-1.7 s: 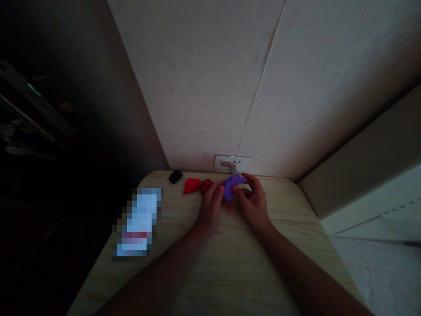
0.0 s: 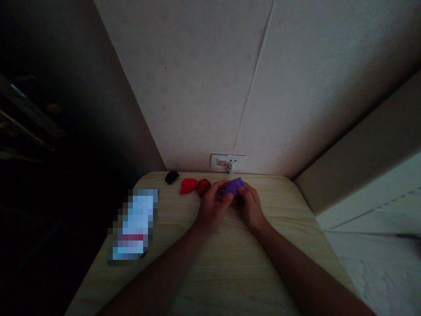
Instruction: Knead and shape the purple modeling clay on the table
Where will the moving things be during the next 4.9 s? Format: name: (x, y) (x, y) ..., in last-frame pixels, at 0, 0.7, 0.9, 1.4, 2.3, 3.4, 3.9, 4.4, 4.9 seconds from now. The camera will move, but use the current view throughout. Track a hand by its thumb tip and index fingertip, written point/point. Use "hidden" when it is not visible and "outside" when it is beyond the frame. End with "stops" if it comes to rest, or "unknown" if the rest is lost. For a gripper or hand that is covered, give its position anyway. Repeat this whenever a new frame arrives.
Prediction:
purple modeling clay: (233, 187) (226, 188) (225, 190) (228, 189) (232, 191) (230, 188) (226, 187) (220, 188) (217, 190)
left hand: (232, 192)/(231, 183) (231, 192)/(226, 186) (230, 192)/(225, 184) (220, 190)/(226, 182) (231, 189)/(231, 186) (227, 189)/(232, 191) (232, 192)/(227, 187) (224, 193)/(224, 181) (228, 189)/(223, 179)
right hand: (237, 187)/(233, 192) (229, 193)/(228, 182) (239, 191)/(227, 187) (231, 190)/(227, 182) (240, 181)/(236, 196) (238, 184)/(234, 192) (232, 186)/(235, 184) (229, 198)/(225, 189) (233, 207)/(227, 197)

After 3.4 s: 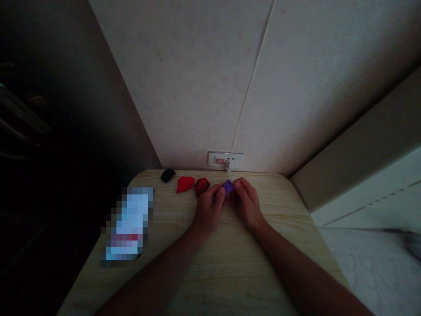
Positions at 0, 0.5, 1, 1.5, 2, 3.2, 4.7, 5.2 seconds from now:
purple modeling clay: (228, 187) (224, 186) (218, 186) (215, 189) (223, 190) (228, 195) hidden hidden
left hand: (224, 188)/(229, 189) (230, 190)/(224, 185) (221, 191)/(221, 180) (226, 187)/(221, 177) (222, 189)/(227, 183) (233, 194)/(229, 201) unknown
right hand: (236, 182)/(231, 190) (229, 184)/(233, 182) (227, 197)/(223, 188) (231, 205)/(225, 196) (221, 197)/(218, 193) (237, 184)/(230, 202) (205, 211)/(206, 184) (193, 217)/(199, 188)

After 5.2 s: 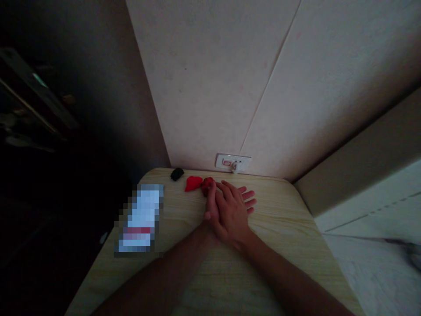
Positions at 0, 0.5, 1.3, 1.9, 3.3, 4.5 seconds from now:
purple modeling clay: hidden (225, 210) (243, 195) (245, 202) (240, 205) (244, 201)
right hand: (203, 214)/(209, 187) (232, 197)/(214, 181) (248, 192)/(248, 192) (250, 196)/(246, 187) (246, 203)/(237, 191) (251, 196)/(249, 198)

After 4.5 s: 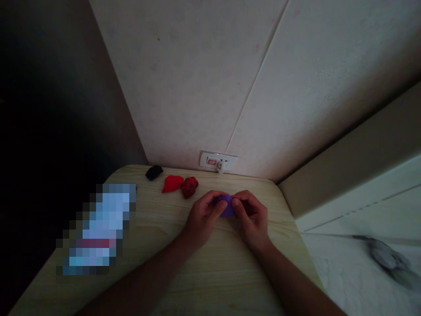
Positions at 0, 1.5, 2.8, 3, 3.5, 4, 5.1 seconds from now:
left hand: (229, 201)/(227, 196) (230, 204)/(232, 199) (224, 198)/(225, 203) (226, 200)/(225, 207) (235, 213)/(227, 211) (236, 215)/(232, 215) (229, 201)/(231, 200)
right hand: (234, 200)/(232, 202) (233, 202)/(227, 192) (219, 219)/(217, 193) (213, 231)/(219, 189) (215, 228)/(225, 185) (217, 225)/(225, 199) (232, 202)/(232, 198)

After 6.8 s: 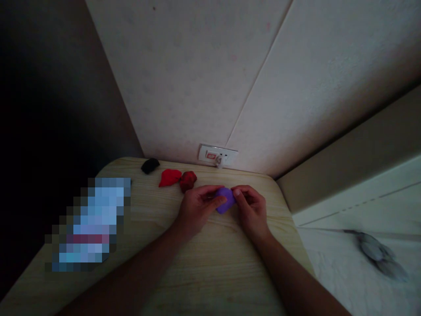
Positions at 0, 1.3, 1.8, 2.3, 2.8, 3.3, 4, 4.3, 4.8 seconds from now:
left hand: (228, 198)/(225, 188) (227, 197)/(225, 190) (227, 196)/(226, 183) (227, 196)/(228, 194) (228, 198)/(226, 192) (230, 201)/(224, 190) (220, 189)/(221, 189) (227, 196)/(223, 187) (226, 193)/(224, 184)
right hand: (234, 191)/(232, 192) (236, 193)/(233, 189) (233, 194)/(230, 187) (231, 197)/(226, 192) (228, 202)/(221, 193) (233, 198)/(232, 183) (226, 200)/(223, 191) (232, 193)/(230, 189) (234, 190)/(231, 186)

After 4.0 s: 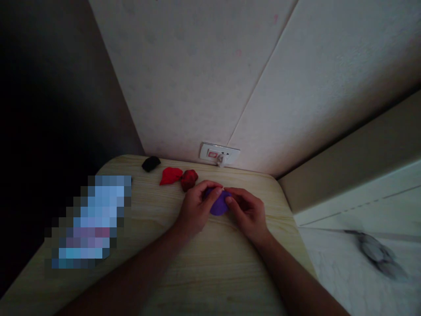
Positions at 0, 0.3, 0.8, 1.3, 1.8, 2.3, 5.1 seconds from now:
purple modeling clay: (220, 202) (224, 198) (228, 195) (224, 198) (232, 203) (228, 202) hidden
left hand: (222, 188)/(222, 188) (228, 196)/(225, 186) (227, 192)/(225, 183) (222, 188)/(223, 177) (234, 205)/(228, 187) (232, 199)/(228, 190) (187, 177)/(227, 180)
right hand: (228, 199)/(224, 190) (233, 192)/(231, 188) (236, 189)/(233, 185) (223, 215)/(231, 176) (219, 212)/(228, 190) (231, 193)/(230, 198) (185, 203)/(188, 180)

